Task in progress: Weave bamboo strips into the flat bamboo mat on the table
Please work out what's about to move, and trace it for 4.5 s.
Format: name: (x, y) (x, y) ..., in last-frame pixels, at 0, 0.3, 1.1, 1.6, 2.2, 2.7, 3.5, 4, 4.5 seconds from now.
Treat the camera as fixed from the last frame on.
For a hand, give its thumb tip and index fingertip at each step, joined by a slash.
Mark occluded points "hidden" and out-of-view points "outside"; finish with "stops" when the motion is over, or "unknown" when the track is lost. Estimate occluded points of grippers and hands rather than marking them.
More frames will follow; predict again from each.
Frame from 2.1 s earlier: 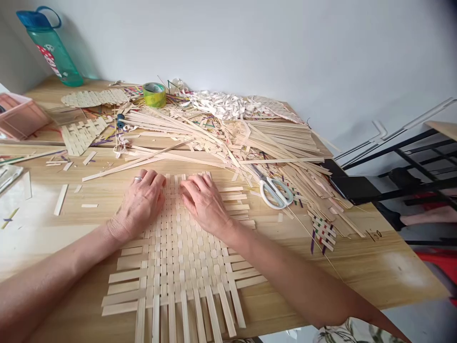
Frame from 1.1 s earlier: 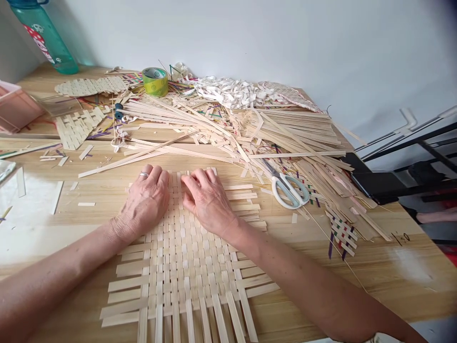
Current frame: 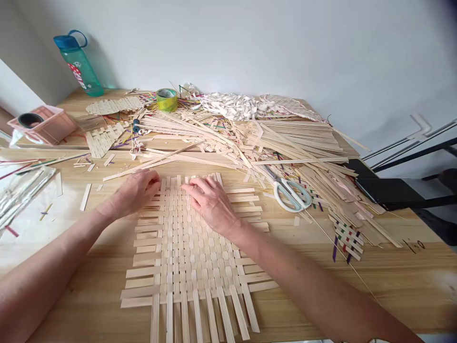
left hand: (159, 183)/(156, 190) (159, 187)/(158, 192) (158, 190)/(157, 193) (159, 190)/(157, 195) (161, 189)/(151, 196) stops
right hand: (194, 195)/(182, 189) (194, 196)/(181, 187) (171, 201)/(169, 191) (171, 201)/(169, 190) (173, 201)/(169, 189) (174, 200)/(169, 190) stops

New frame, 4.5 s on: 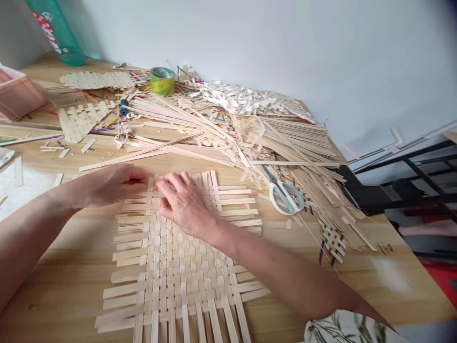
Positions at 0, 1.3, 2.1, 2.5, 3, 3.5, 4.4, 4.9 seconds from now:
woven bamboo mat: (181, 252) (189, 252) (189, 251) (188, 248) (193, 248) stops
right hand: (166, 197)/(157, 189) (201, 196)/(203, 181) (208, 195)/(195, 185) (192, 192)/(191, 178) (200, 188)/(193, 173) (202, 192)/(198, 183) (199, 193)/(201, 182) (202, 188)/(200, 184)

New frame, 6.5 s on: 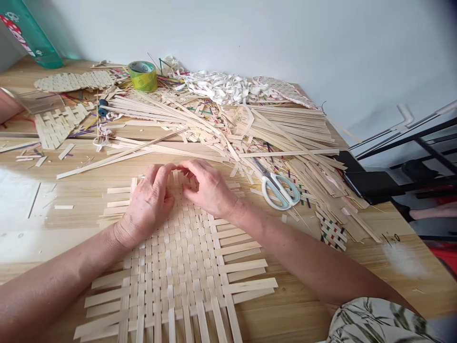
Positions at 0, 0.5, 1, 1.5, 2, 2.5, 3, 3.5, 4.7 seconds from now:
left hand: (161, 192)/(178, 169) (173, 189)/(187, 188) (170, 189)/(185, 187) (173, 190)/(186, 189) (166, 189)/(182, 179) (146, 195)/(156, 192) (149, 194)/(159, 193) (153, 192)/(163, 194) (144, 185)/(151, 177)
right hand: (189, 184)/(176, 171) (194, 190)/(191, 187) (195, 192)/(189, 188) (196, 192)/(190, 190) (196, 192)/(187, 184) (186, 198)/(179, 195) (171, 196)/(164, 194) (172, 198)/(161, 192) (192, 184)/(190, 173)

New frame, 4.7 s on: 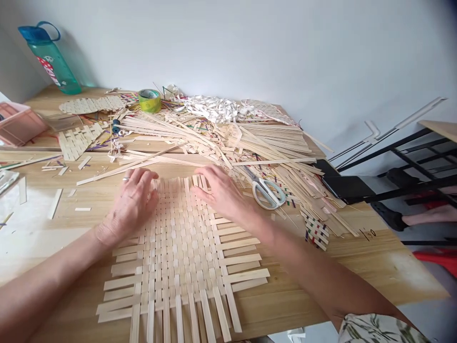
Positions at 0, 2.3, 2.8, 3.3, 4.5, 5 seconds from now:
woven bamboo mat: (180, 250) (165, 225) (178, 243) (170, 255) (186, 217) (166, 264)
right hand: (195, 189)/(193, 180) (257, 150)/(234, 136) (240, 180)/(224, 164) (230, 191)/(214, 172) (239, 177)/(233, 173) (209, 206)/(210, 199)

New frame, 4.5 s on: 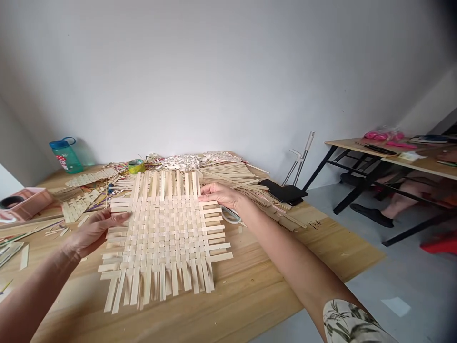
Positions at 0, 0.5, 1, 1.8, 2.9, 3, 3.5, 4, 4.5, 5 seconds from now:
woven bamboo mat: (166, 234) (155, 286) (155, 296) (155, 296) (169, 298) (168, 296) (169, 297) (171, 293) (170, 292) (172, 296)
right hand: (198, 201)/(198, 201) (185, 229)/(187, 225) (222, 230)/(220, 227) (244, 256)/(241, 255) (196, 259)/(198, 246) (189, 259)/(196, 245) (186, 258)/(193, 238) (184, 256)/(192, 234) (188, 255)/(190, 241) (187, 256)/(180, 242)

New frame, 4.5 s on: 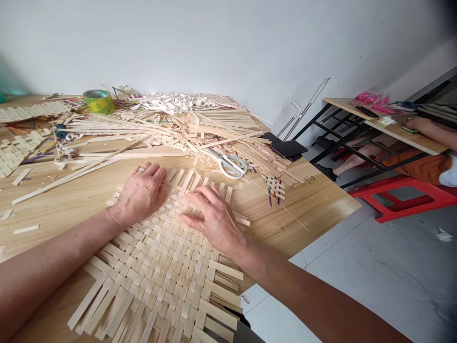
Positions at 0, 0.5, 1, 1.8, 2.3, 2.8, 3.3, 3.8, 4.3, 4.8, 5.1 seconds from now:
woven bamboo mat: (163, 255) (166, 258) (167, 262) (168, 262) (168, 262) (168, 264) (170, 265) (169, 260) stops
left hand: (164, 183)/(165, 183) (157, 180)/(157, 184) (156, 183)/(156, 187) (154, 186)/(149, 192) (154, 184)/(151, 189) (152, 186)/(148, 191) (149, 187)/(148, 190) (152, 185)/(155, 188) (162, 188)/(162, 194) stops
right hand: (182, 214)/(184, 199) (181, 215)/(171, 201) (164, 218)/(162, 185) (164, 211)/(164, 182) (165, 212)/(166, 189) (165, 214)/(165, 190) (165, 217)/(170, 194) stops

